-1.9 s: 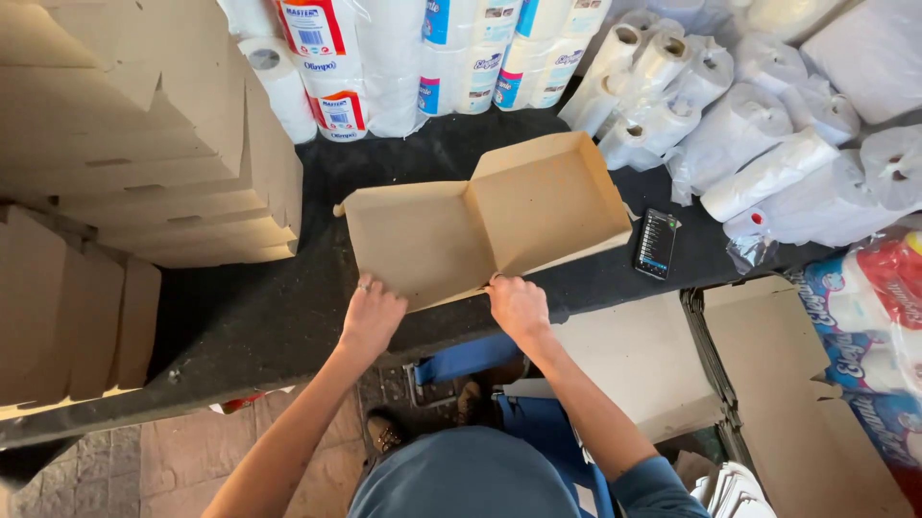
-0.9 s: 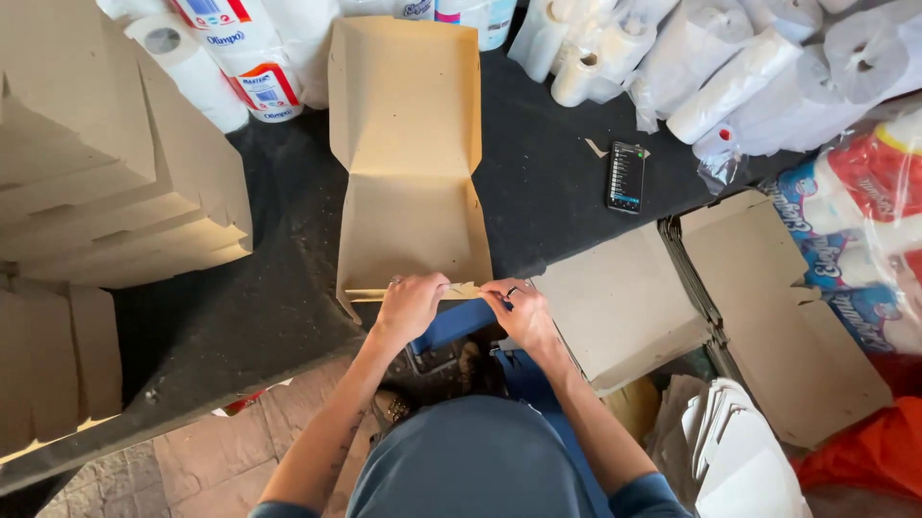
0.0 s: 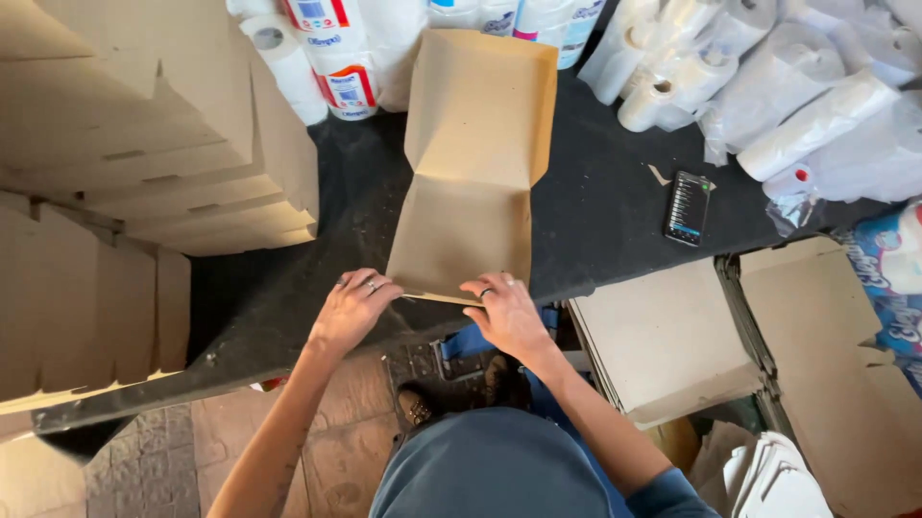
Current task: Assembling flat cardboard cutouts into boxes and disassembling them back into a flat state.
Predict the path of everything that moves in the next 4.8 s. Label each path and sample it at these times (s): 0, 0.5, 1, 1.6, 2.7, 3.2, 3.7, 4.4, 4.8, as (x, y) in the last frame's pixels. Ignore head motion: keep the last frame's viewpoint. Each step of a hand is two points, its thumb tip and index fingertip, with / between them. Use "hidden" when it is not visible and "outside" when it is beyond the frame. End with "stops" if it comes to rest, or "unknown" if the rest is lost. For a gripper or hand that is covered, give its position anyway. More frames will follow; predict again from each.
brown cardboard box: (471, 180) (471, 182) (470, 182) (471, 181) (474, 180) (475, 182) (474, 181) (475, 187) (474, 211)
left hand: (397, 295)/(395, 295) (394, 293)/(394, 292) (409, 295)/(409, 296) (404, 299)/(404, 292) (432, 314)/(425, 314) (481, 308)/(472, 321) (428, 347)/(422, 357) (415, 319)/(401, 284) (403, 298)/(399, 306)
right hand: (468, 312)/(464, 290) (438, 289)/(439, 290) (433, 294)/(445, 300) (476, 312)/(482, 303) (480, 315)/(483, 316) (482, 301)/(484, 302) (491, 242)/(499, 242) (545, 164)/(546, 169) (537, 209)/(552, 215)

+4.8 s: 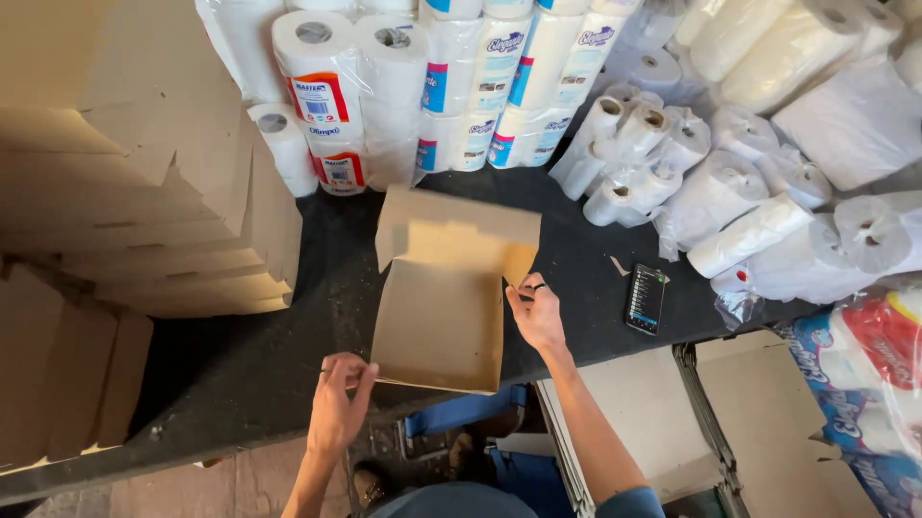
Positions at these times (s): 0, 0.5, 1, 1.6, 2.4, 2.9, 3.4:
brown cardboard box: (449, 288) (449, 276) (452, 295) (442, 325) (443, 335) (429, 344) (207, 30)
left hand: (373, 370)/(368, 378) (344, 267)/(337, 254) (387, 265)/(382, 244) (368, 335)/(385, 347) (394, 389)/(387, 373) (354, 424)/(347, 383) (320, 440)/(329, 421)
right hand: (509, 289)/(522, 296) (526, 302)/(540, 271) (514, 279)/(515, 285) (513, 345)/(514, 344) (506, 369)/(504, 361) (486, 394)/(483, 364) (361, 182)/(354, 107)

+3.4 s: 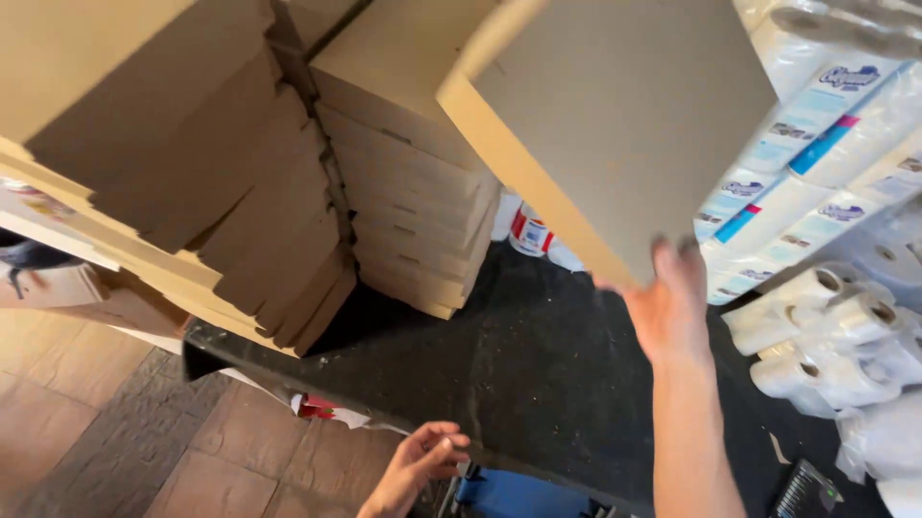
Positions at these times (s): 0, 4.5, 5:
brown cardboard box: hidden outside (608, 366)
right hand: (657, 252)/(652, 200) outside (574, 439)/(554, 414)

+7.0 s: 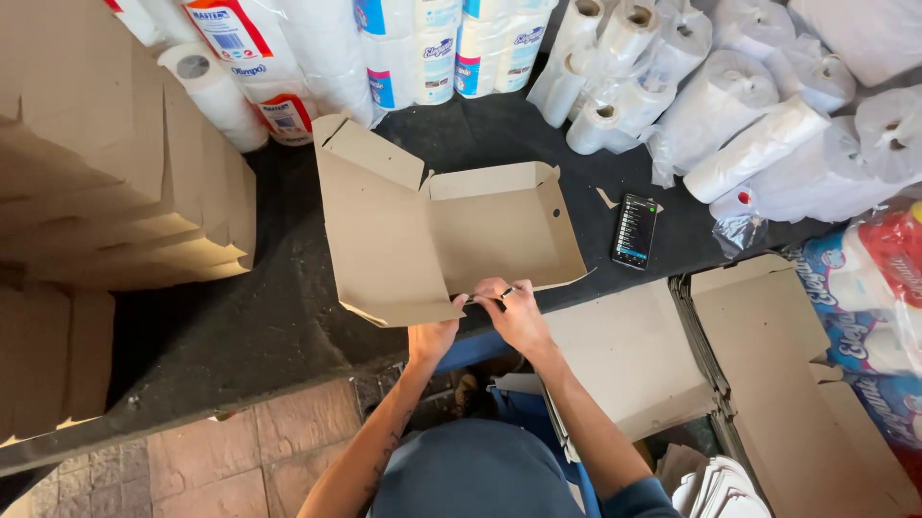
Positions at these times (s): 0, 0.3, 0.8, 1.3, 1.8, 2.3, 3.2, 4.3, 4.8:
brown cardboard box: (436, 237) (432, 236) (462, 236) (457, 238) (448, 236) (447, 233) (407, 227) (380, 235) (379, 232)
left hand: (465, 294)/(446, 288) (463, 296)/(447, 291) (380, 355)/(301, 347) (343, 359)/(348, 357) (366, 339)/(364, 339) (370, 339)/(365, 322) (437, 379)/(448, 371) (464, 317)/(460, 312) (464, 314)/(465, 308)
right hand: (475, 299)/(480, 296) (472, 298)/(469, 297) (523, 294)/(505, 292) (382, 345)/(390, 337) (374, 323)/(381, 326) (377, 328)/(380, 316) (458, 348)/(469, 294) (507, 328)/(509, 323) (485, 319)/(489, 319)

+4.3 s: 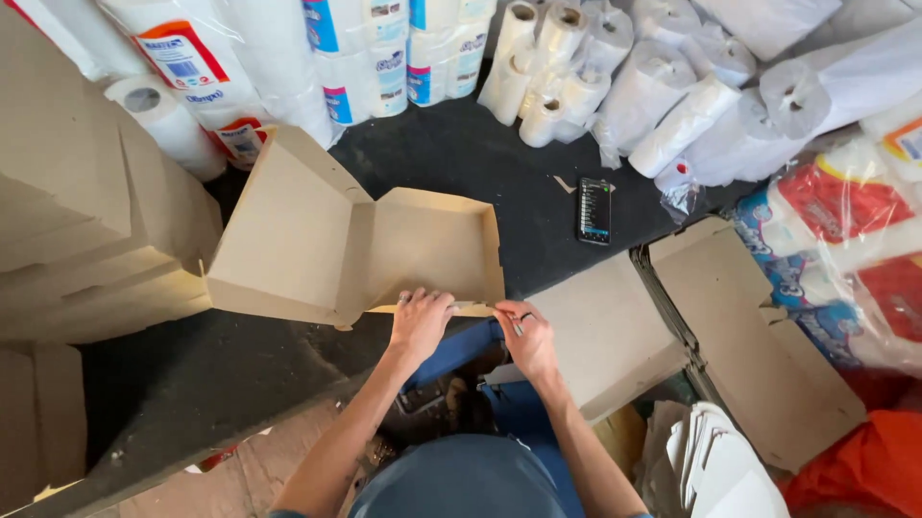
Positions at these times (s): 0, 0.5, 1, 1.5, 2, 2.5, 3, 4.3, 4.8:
brown cardboard box: (360, 245) (360, 241) (408, 250) (414, 247) (412, 246) (404, 238) (382, 213) (368, 201) (373, 202)
left hand: (452, 313)/(448, 309) (453, 309)/(453, 303) (368, 328)/(370, 326) (386, 323)/(384, 323) (387, 323)/(385, 324) (350, 350)/(358, 325) (386, 348)/(394, 342) (358, 339)/(356, 325) (347, 334)/(345, 336)
right hand: (496, 314)/(498, 309) (475, 309)/(478, 309) (548, 288)/(540, 281) (433, 330)/(433, 319) (413, 318)/(421, 320) (419, 307)/(430, 319) (433, 316)/(408, 288) (462, 292)/(458, 289) (386, 321)/(382, 316)

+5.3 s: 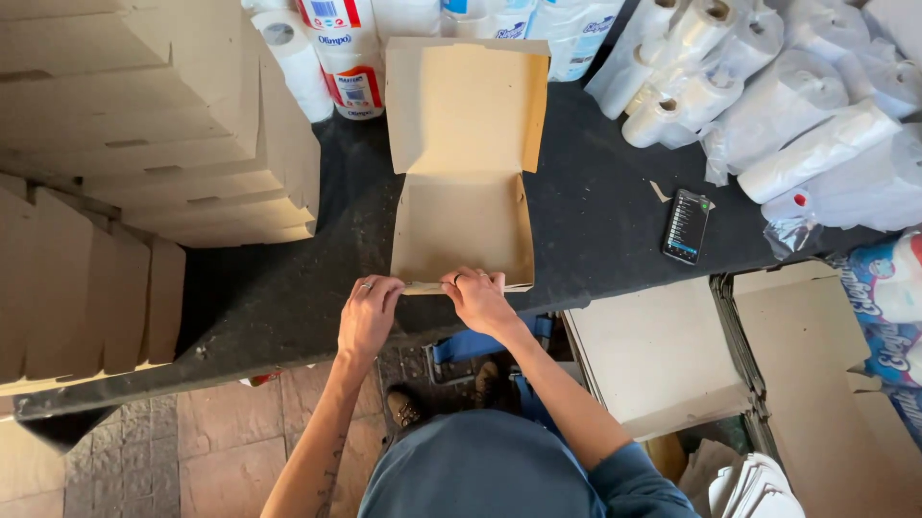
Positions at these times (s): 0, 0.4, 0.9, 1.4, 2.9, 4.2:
brown cardboard box: (464, 173) (465, 171) (465, 171) (468, 174) (475, 227) (465, 241)
left hand: (399, 289)/(399, 289) (418, 289)/(416, 291) (423, 297)/(428, 292) (422, 312)/(426, 289) (389, 184)/(394, 198) (419, 264)/(394, 265)
right hand: (443, 289)/(444, 289) (442, 289)/(446, 291) (467, 246)/(468, 232) (532, 140)/(546, 111) (559, 200)/(550, 209) (519, 262)/(537, 265)

